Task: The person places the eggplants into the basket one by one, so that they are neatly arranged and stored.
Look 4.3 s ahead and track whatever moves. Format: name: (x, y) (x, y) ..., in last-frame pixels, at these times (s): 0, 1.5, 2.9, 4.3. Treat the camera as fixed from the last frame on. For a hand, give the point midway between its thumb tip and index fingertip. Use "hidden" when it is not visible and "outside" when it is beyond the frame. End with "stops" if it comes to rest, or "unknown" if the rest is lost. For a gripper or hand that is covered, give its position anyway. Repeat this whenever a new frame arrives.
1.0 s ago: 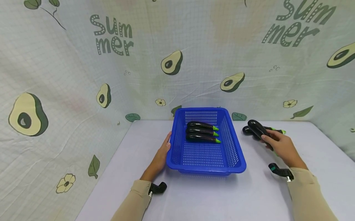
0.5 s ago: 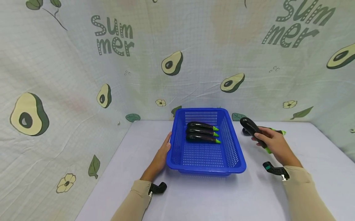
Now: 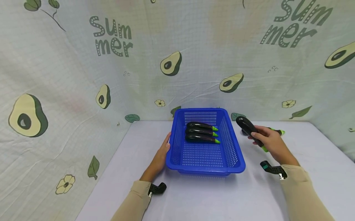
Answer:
dark purple eggplant with green stem: (250, 130) (233, 121) (212, 122) (197, 129)
right hand: (255, 130) (239, 123) (218, 124) (201, 131)

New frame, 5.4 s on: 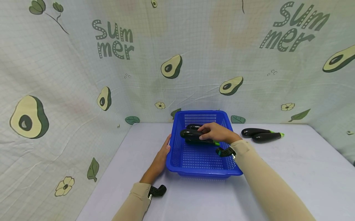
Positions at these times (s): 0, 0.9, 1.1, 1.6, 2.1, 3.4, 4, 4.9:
dark purple eggplant with green stem: (195, 135) (196, 140) (197, 141) (198, 142) (198, 144) (201, 148) stops
right hand: (200, 136) (200, 140) (201, 141) (201, 143) (201, 144) (204, 146) (202, 146) (240, 121)

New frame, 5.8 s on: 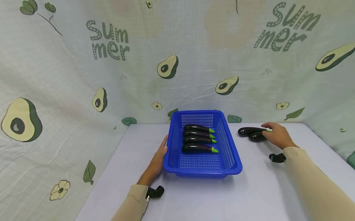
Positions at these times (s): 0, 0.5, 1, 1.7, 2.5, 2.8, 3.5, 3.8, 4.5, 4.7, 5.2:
dark purple eggplant with green stem: (261, 136) (262, 136) (262, 136) (262, 138) (264, 132) (264, 128) (259, 124) (258, 122) (253, 120) (251, 118) (243, 115)
right hand: (266, 130) (270, 136) (270, 138) (271, 140) (272, 136) (270, 131) (265, 125) (264, 123) (259, 120) (256, 119) (249, 116)

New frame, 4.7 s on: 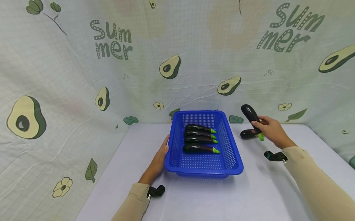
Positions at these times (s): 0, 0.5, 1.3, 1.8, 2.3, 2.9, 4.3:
dark purple eggplant with green stem: (252, 119) (245, 116) (224, 118) (217, 119) (212, 123) (206, 127) (200, 143)
right hand: (258, 120) (251, 117) (230, 121) (223, 123) (218, 126) (213, 131) (208, 146)

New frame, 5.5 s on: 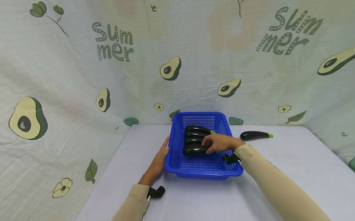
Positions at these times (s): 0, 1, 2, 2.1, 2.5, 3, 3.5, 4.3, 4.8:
dark purple eggplant with green stem: (199, 149) (199, 155) (201, 158) stops
right hand: (206, 151) (206, 155) (206, 152) (205, 151) (210, 138) (228, 125) (245, 122) (263, 129) (262, 135)

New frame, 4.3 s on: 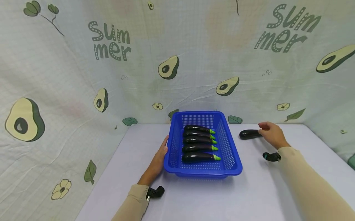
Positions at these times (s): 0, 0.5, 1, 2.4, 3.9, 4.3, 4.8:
dark purple eggplant with green stem: (253, 134) (254, 134) (253, 134) (256, 134) (251, 128) (248, 125) (247, 124)
right hand: (262, 128) (261, 133) (259, 135) (264, 137) (258, 130) (256, 129) (254, 127)

